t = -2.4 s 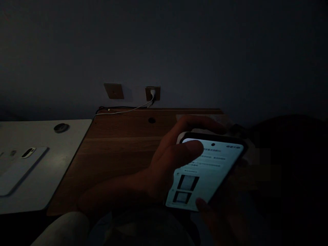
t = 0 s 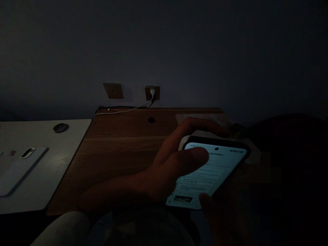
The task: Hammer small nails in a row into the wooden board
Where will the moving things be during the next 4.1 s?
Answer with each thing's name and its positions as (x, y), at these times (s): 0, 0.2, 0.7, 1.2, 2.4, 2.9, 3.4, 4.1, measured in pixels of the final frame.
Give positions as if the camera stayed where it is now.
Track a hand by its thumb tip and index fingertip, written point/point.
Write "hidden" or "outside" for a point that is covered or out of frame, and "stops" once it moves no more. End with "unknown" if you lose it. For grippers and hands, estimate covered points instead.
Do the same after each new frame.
left hand: (213, 150)/(219, 133) (213, 153)/(219, 133) (209, 150)/(218, 133) (208, 145)/(218, 134) (204, 145)/(218, 132) (203, 140)/(217, 131) (206, 141)/(219, 132) (204, 138)/(217, 131)
right hand: (197, 187)/(202, 160) (196, 188)/(201, 160) (197, 190)/(201, 162) (196, 190)/(201, 160) (206, 188)/(196, 165) (197, 198)/(219, 171) (186, 202)/(209, 188) (194, 205)/(204, 189)

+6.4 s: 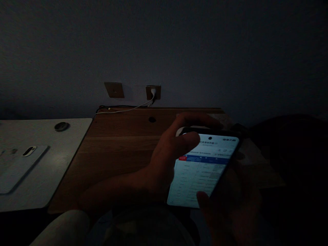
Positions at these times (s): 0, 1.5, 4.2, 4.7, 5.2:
left hand: (200, 133)/(216, 125) (201, 132)/(214, 125) (210, 145)/(216, 128) (201, 131)/(214, 128) (202, 132)/(214, 126)
right hand: (197, 181)/(223, 156) (195, 188)/(224, 163) unknown

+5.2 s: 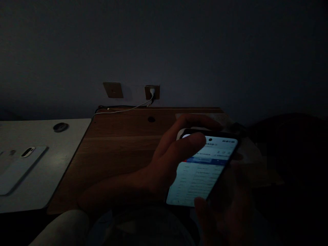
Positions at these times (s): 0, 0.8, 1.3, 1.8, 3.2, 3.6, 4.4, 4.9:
right hand: (195, 194)/(233, 165) (196, 188)/(220, 167) (196, 187)/(220, 166) (190, 190)/(232, 163) (187, 185)/(220, 160) (190, 186)/(222, 160) (200, 186)/(225, 161) (194, 189)/(224, 164)

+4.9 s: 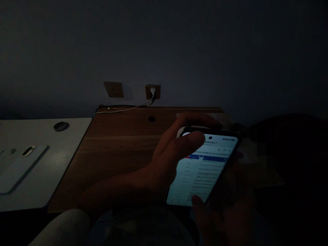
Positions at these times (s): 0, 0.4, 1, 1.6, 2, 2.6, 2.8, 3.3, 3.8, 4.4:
right hand: (193, 189)/(224, 163) (195, 190)/(223, 163) (194, 189)/(223, 162) (196, 186)/(226, 162) (198, 185)/(224, 161) (193, 191)/(227, 164) (194, 190)/(223, 162) (200, 185)/(224, 161) (199, 185)/(222, 161) (197, 183)/(222, 160)

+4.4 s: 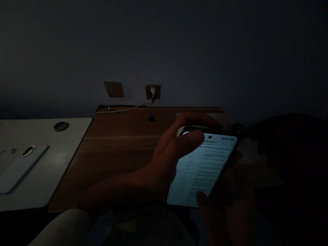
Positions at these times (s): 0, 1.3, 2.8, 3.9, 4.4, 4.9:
right hand: (197, 182)/(222, 160) (195, 190)/(225, 161) (199, 181)/(222, 157) (198, 187)/(227, 158) (196, 188)/(229, 158) (186, 197)/(202, 171)

